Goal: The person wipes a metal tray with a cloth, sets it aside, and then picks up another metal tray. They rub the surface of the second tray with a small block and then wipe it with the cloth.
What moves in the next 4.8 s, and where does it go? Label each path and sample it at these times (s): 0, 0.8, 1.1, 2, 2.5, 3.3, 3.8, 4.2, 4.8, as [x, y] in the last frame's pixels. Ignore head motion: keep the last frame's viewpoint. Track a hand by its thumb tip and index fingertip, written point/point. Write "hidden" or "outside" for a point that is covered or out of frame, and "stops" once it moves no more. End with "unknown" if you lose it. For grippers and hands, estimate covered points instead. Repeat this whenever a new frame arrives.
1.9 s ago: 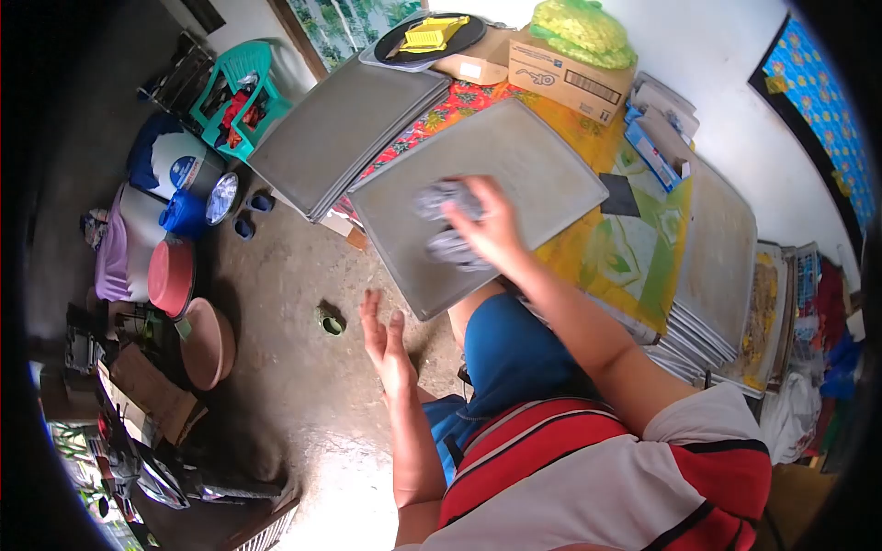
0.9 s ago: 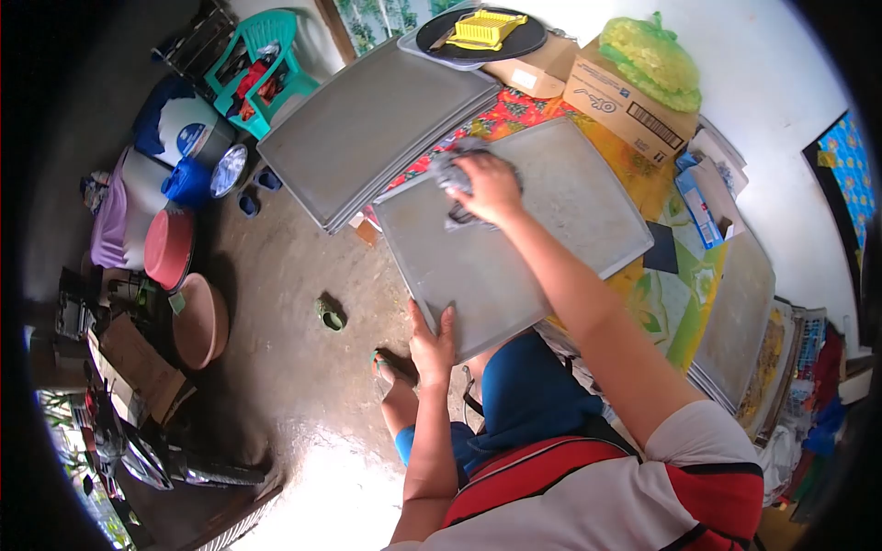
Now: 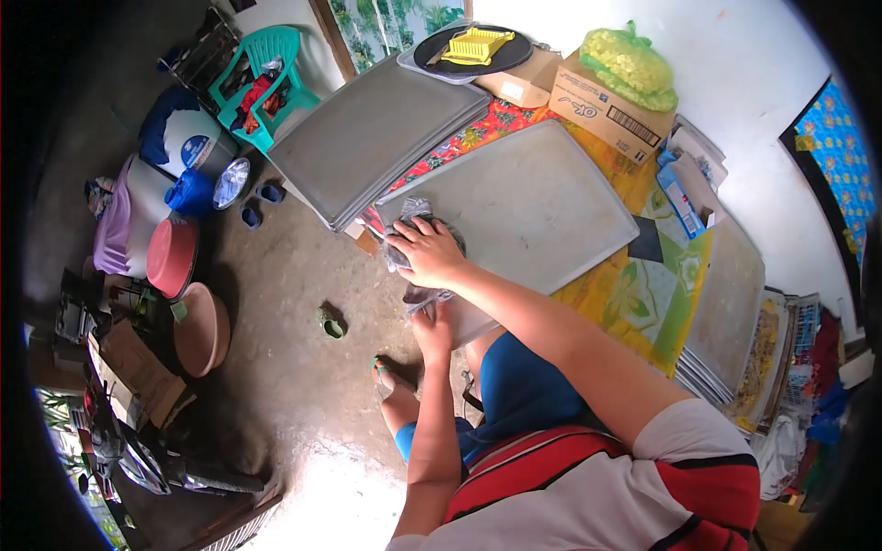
gray metal baking tray: [507, 223] [506, 218] [510, 224] [510, 242] [510, 242] [511, 228] [495, 230] [507, 218] [510, 225]
gray cloth: [420, 251] [549, 157] [597, 223] [394, 356] [516, 219] [399, 278] [545, 163] [419, 220] [525, 253]
left hand: [443, 298]/[426, 294] [436, 299]/[415, 289] [438, 298]/[422, 287] [337, 329]/[364, 304] [440, 343]/[413, 323] [445, 339]/[427, 320] [452, 337]/[424, 309] [456, 338]/[427, 312] [494, 352]/[488, 316]
right hand: [402, 267]/[390, 237] [538, 151]/[550, 135] [586, 214]/[601, 195] [378, 363]/[380, 309] [517, 182]/[538, 156] [400, 263]/[399, 235] [550, 152]/[563, 135] [414, 208]/[417, 193] [545, 235]/[531, 228]

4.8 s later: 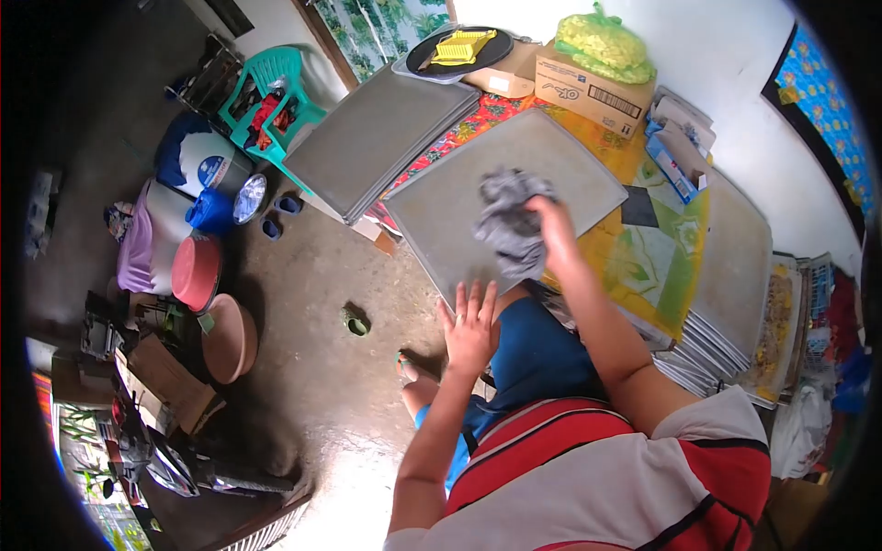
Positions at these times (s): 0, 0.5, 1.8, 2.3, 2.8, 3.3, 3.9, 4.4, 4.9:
gray metal baking tray: [493, 196] [520, 194] [409, 140] [393, 159] [420, 193] [426, 204] [430, 199] [442, 188] [438, 191]
gray cloth: [511, 220] [662, 180] [492, 120] [388, 316] [500, 125] [475, 113] [361, 236] [367, 291] [425, 350]
left hand: [497, 319]/[487, 283] [455, 279]/[477, 245] [331, 161]/[320, 186] [309, 174]/[296, 199] [336, 179]/[318, 203] [346, 176]/[328, 204] [326, 169]/[324, 202] [342, 172]/[336, 179] [354, 157]/[341, 173]
right hand: [527, 202]/[515, 198] [684, 184]/[683, 163] [502, 101]/[520, 103] [395, 297]/[400, 277] [518, 95]/[538, 82] [475, 94]/[485, 72] [348, 269]/[328, 253] [358, 310]/[339, 296] [422, 332]/[411, 311]

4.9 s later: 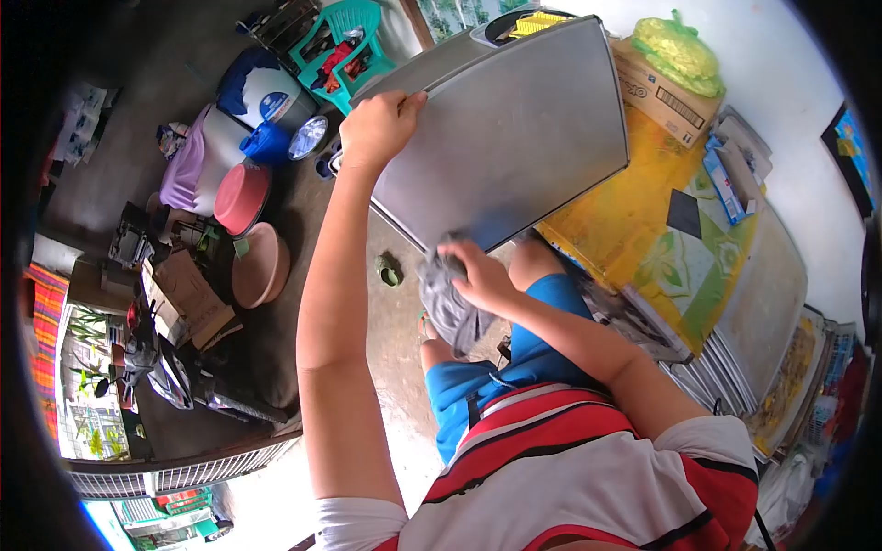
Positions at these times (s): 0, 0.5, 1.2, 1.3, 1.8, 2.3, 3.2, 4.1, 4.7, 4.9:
gray metal baking tray: [496, 145] [498, 143] [500, 135] [503, 130] [493, 146] [490, 144] [481, 151] [493, 136] [484, 127] [486, 124]
gray cloth: [451, 296] [441, 234] [419, 196] [417, 181] [539, 80] [579, 123] [458, 297] [521, 177] [559, 144] [488, 219]
left hand: [423, 96]/[408, 110] [433, 93]/[420, 105] [439, 84]/[420, 95] [434, 85]/[415, 100] [435, 88]/[411, 116] [420, 103]/[398, 129] [394, 117]/[374, 142] [400, 120]/[379, 150] [385, 124]/[370, 154] [386, 121]/[368, 149]
right hand: [453, 278]/[446, 255] [443, 270]/[414, 246] [390, 211]/[363, 174] [404, 208]/[378, 171] [547, 69]/[558, 28] [585, 105]/[609, 93] [463, 301]/[473, 267] [520, 189]/[545, 163] [565, 134]/[585, 135] [474, 226]/[505, 209]

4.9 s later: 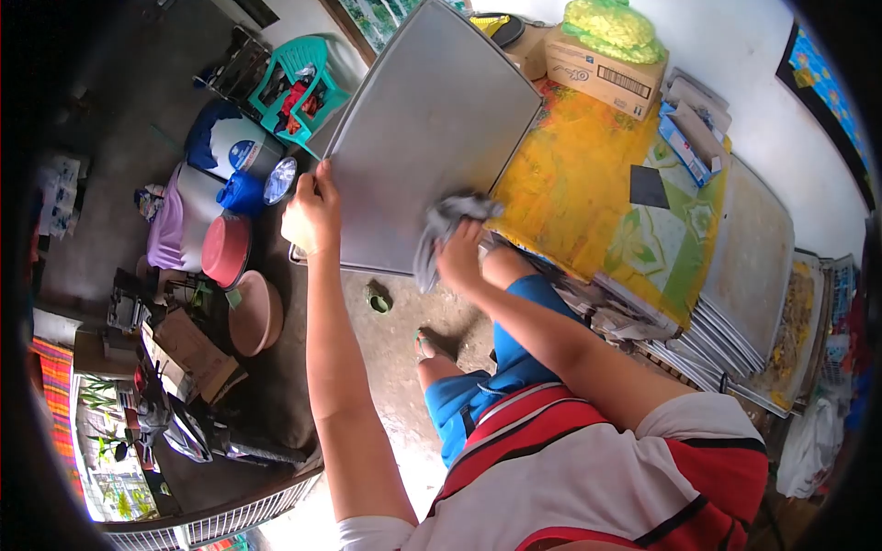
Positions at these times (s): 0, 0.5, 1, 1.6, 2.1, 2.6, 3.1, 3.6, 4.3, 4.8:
gray metal baking tray: [420, 145] [422, 156] [436, 152] [450, 137] [431, 161] [432, 158] [419, 157] [428, 149] [404, 156] [379, 158]
gray cloth: [448, 234] [410, 276] [413, 271] [390, 212] [521, 87] [528, 144] [422, 327] [366, 224] [449, 182] [432, 220]
left hand: [326, 163]/[317, 192] [328, 160]/[322, 185] [352, 138]/[349, 140] [352, 130]/[345, 159] [354, 159]/[339, 176] [340, 165]/[327, 188] [330, 151]/[317, 179] [351, 156]/[337, 167] [332, 214]/[309, 228] [363, 213]/[362, 205]
right hand: [436, 243]/[463, 221] [416, 272]/[407, 239] [408, 294]/[392, 286] [403, 215]/[376, 188] [526, 78]/[550, 64] [531, 139]/[537, 139] [407, 317]/[413, 308] [346, 269]/[324, 250] [459, 175]/[458, 147] [439, 209]/[436, 181]

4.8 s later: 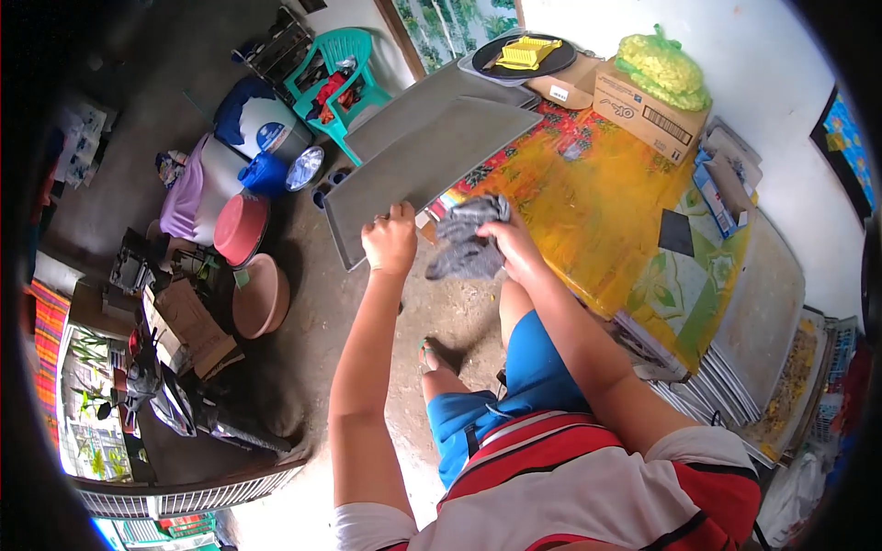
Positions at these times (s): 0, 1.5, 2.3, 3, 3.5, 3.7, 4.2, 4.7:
gray metal baking tray: [420, 165] [434, 128] stops
gray cloth: [466, 237] [536, 171] [536, 171] [536, 171] [536, 171] [536, 171] hidden hidden
stained metal baking tray: [759, 310] [759, 310] [758, 309] [782, 326] [724, 265] [644, 243] [545, 235] [537, 233]
left hand: [400, 220]/[400, 212] [609, 259]/[603, 244] [725, 337]/[719, 332] [695, 326]/[690, 321] [632, 327]/[643, 323] [543, 302]/[556, 297] [402, 261]/[439, 244] [467, 312]/[468, 299]
right hand: [480, 230]/[480, 200] [680, 231]/[678, 234] [773, 363]/[783, 384] [813, 391]/[807, 400] [772, 337]/[764, 336] [714, 296]/[707, 297] [571, 314]/[584, 303] [666, 225]/[695, 225]

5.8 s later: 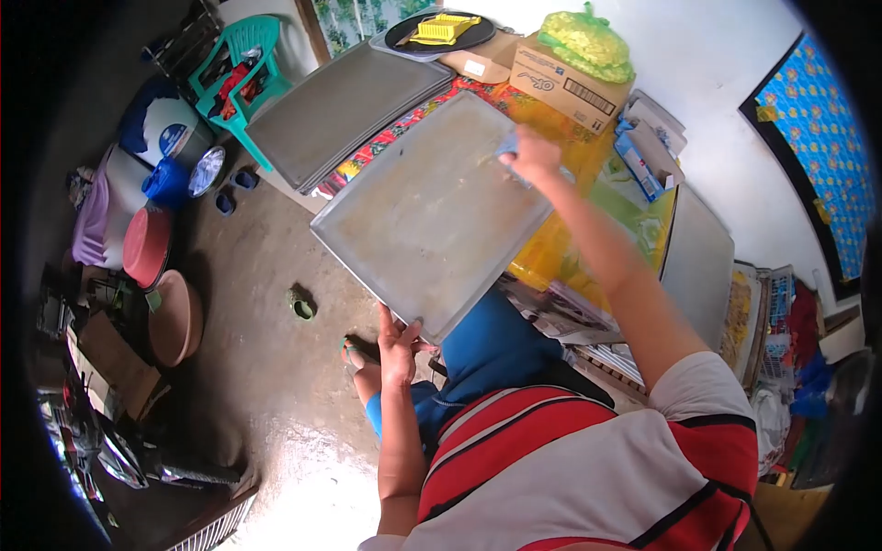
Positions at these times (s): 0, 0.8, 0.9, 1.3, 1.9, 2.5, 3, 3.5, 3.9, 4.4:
small dark flat scraper block: [510, 146] [517, 151] [469, 168] [555, 146] [510, 191] [452, 210] [429, 172] [429, 157] [431, 150] [410, 181]
right hand: [503, 157]/[522, 136] [496, 149]/[520, 139] [459, 170]/[483, 154] [545, 140]/[570, 132] [500, 197]/[525, 178] [445, 221]/[467, 196] [428, 185]/[439, 155] [425, 169]/[441, 143] [420, 159]/[443, 138] [399, 186]/[424, 165]

